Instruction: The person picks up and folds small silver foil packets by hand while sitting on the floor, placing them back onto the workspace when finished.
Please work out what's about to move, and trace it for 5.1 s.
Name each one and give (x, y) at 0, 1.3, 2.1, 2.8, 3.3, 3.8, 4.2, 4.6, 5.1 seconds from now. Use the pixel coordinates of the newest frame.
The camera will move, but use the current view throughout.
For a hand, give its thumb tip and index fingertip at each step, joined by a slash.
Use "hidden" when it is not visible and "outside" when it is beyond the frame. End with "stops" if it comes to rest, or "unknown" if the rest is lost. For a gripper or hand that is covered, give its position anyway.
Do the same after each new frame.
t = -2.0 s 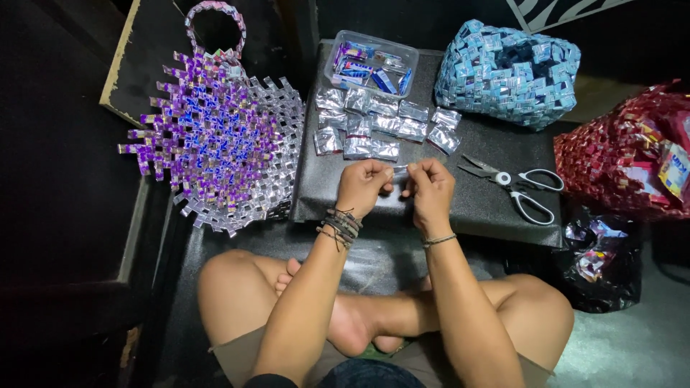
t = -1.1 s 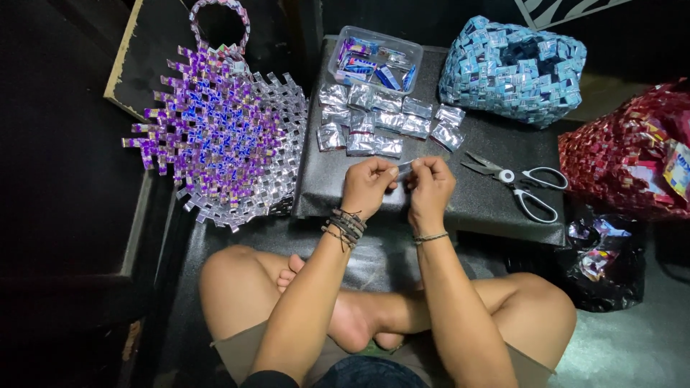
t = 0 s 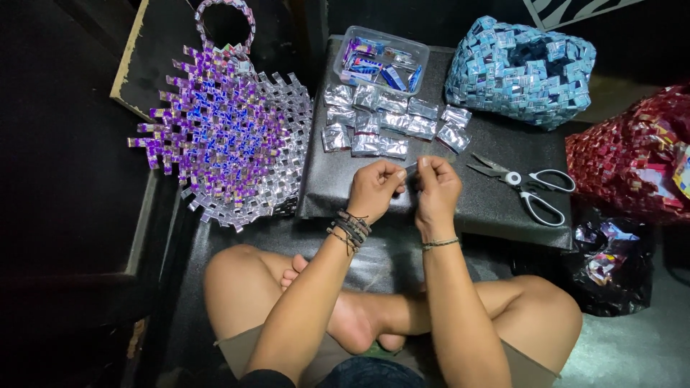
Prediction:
small silver foil packet: (411, 170) (408, 167) (411, 172) (408, 167) (400, 171) (400, 168) (404, 167) (404, 167) (397, 165)
left hand: (401, 175)/(403, 174) (396, 171)/(397, 163) (401, 179)/(404, 178) (398, 172)/(400, 177) (406, 179)/(401, 186) (395, 172)/(406, 171) (395, 171)/(405, 167) (394, 170)/(406, 161) (385, 168)/(390, 152)
right hand: (422, 161)/(420, 162) (419, 166)/(418, 161) (414, 169)/(426, 151) (415, 172)/(418, 155) (414, 172)/(415, 160) (406, 174)/(414, 161) (409, 172)/(410, 161) (417, 174)/(417, 162) (406, 168)/(402, 160)

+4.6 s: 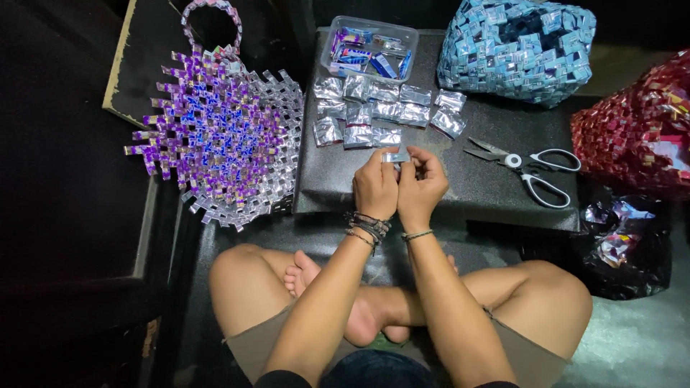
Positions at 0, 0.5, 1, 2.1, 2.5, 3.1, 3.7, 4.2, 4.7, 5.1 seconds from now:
small silver foil packet: (396, 156) (388, 154) (398, 163) (404, 181) (402, 180) (405, 184) (407, 183) (406, 177) stops
left hand: (385, 160)/(397, 150) (376, 158)/(380, 142) (386, 168)/(384, 143) (393, 176)/(390, 182) (391, 179)/(388, 181) (396, 182)/(388, 185) (395, 177)/(387, 184) (397, 180)/(393, 180) (396, 181)/(393, 184) (397, 182)/(393, 187)
right hand: (409, 163)/(409, 150) (398, 157)/(393, 150) (410, 171)/(408, 159) (416, 187)/(418, 186) (419, 190)/(417, 186) (416, 189)/(415, 183) (419, 191)/(415, 181) (420, 177)/(415, 172) (411, 176)/(414, 176) (417, 172)/(417, 176)

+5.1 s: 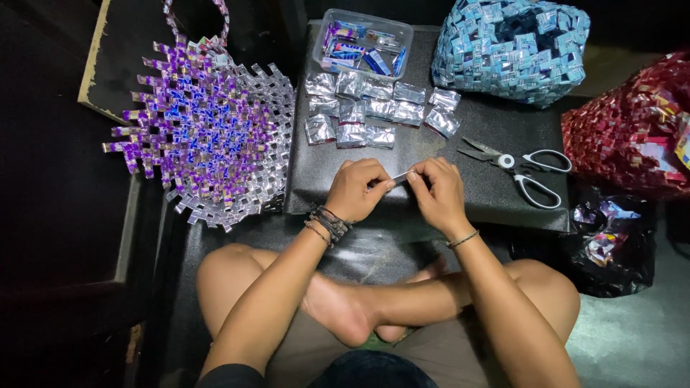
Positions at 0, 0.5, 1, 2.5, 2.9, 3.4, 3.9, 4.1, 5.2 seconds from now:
small silver foil packet: (399, 177) (401, 174) (402, 175) (394, 168) (400, 161) (399, 164) (393, 168) (400, 164) (423, 149)
left hand: (391, 184)/(386, 189) (390, 183)/(386, 187) (399, 181)/(395, 187) (398, 175)/(393, 168) (389, 167)/(388, 167) (388, 168)/(387, 167) (390, 175)/(389, 169) (388, 167)/(386, 164) (370, 149)/(374, 151)
right hand: (411, 174)/(411, 178) (407, 177)/(410, 177) (407, 170)/(407, 181) (402, 170)/(403, 164) (410, 164)/(409, 165) (407, 169)/(409, 171) (403, 171)/(404, 172) (408, 166)/(409, 168) (433, 152)/(433, 147)

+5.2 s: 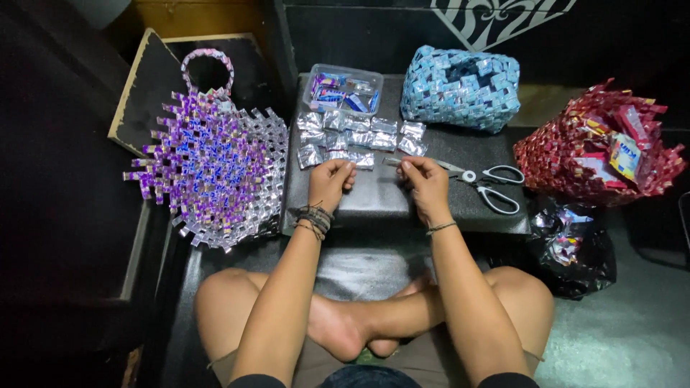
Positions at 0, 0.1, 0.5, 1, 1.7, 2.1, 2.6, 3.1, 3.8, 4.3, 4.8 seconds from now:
small silver foil packet: (395, 162) (398, 158) (450, 118) (461, 84) hidden hidden hidden hidden hidden hidden hidden
small silver foil packet: (361, 160) (361, 160) (361, 160) (361, 160) (361, 160) (374, 171) (373, 174) (369, 170) (370, 179) (371, 180) (370, 185)
left hand: (350, 165)/(354, 167) (350, 165)/(353, 166) (349, 162)/(352, 164) (350, 163)/(352, 164) (322, 150)/(341, 161) (362, 173)/(355, 184) (362, 169)/(353, 166) (369, 176)/(360, 171) (362, 178)/(362, 182) (361, 176)/(361, 173) (355, 178)/(360, 172)
right hand: (403, 163)/(403, 160) (408, 164)/(411, 159) (450, 131)/(459, 122) (464, 90)/(477, 87) (375, 173)/(373, 163) (376, 173)/(380, 173) (369, 174)/(372, 161) (374, 176)/(377, 176) (375, 176)/(375, 170) (376, 174)/(371, 166) (382, 177)/(376, 170)

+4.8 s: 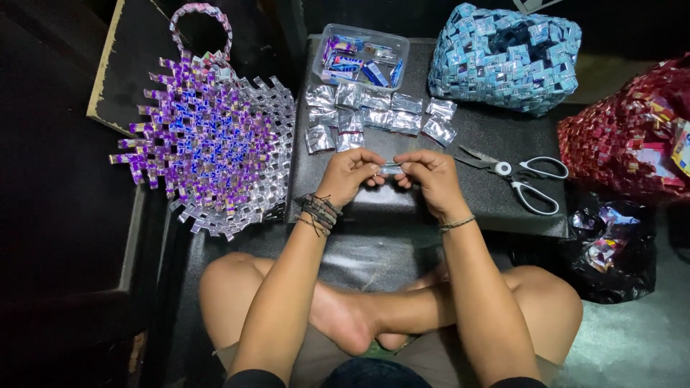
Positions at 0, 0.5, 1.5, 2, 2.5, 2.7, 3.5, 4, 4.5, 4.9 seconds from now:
right hand: (406, 166)/(399, 157) (407, 171)/(398, 168) (396, 167)/(396, 162) (398, 165)/(397, 160) (393, 166)/(396, 162) (396, 164)/(398, 164) (401, 156)/(399, 165) (406, 153)/(401, 164) (391, 155)/(394, 160) (397, 152)/(392, 163)

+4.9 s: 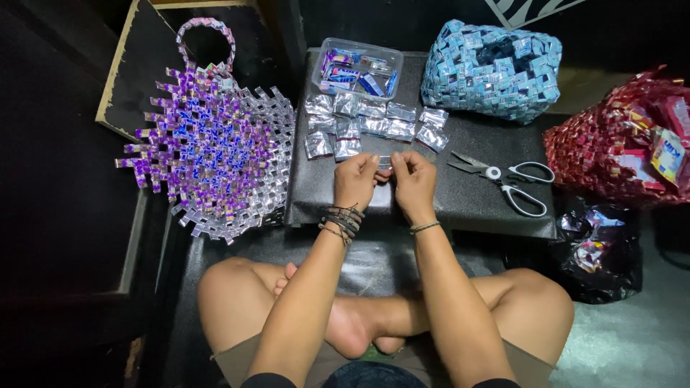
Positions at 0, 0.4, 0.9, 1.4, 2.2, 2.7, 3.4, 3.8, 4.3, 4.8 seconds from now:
left hand: (376, 158)/(382, 161) (379, 159)/(379, 161) (365, 152)/(372, 158) (375, 151)/(376, 157) (371, 158)/(370, 159) (372, 163)/(373, 165) (370, 160)/(371, 166) (360, 159)/(369, 165) (368, 163)/(368, 158) (375, 169)/(376, 163)
right hand: (394, 155)/(390, 165) (393, 155)/(389, 162) (400, 152)/(390, 161) (401, 153)/(392, 161) (393, 151)/(387, 158) (395, 152)/(386, 164) (405, 149)/(392, 169) (411, 149)/(391, 172) (403, 157)/(400, 145) (400, 170)/(395, 159)

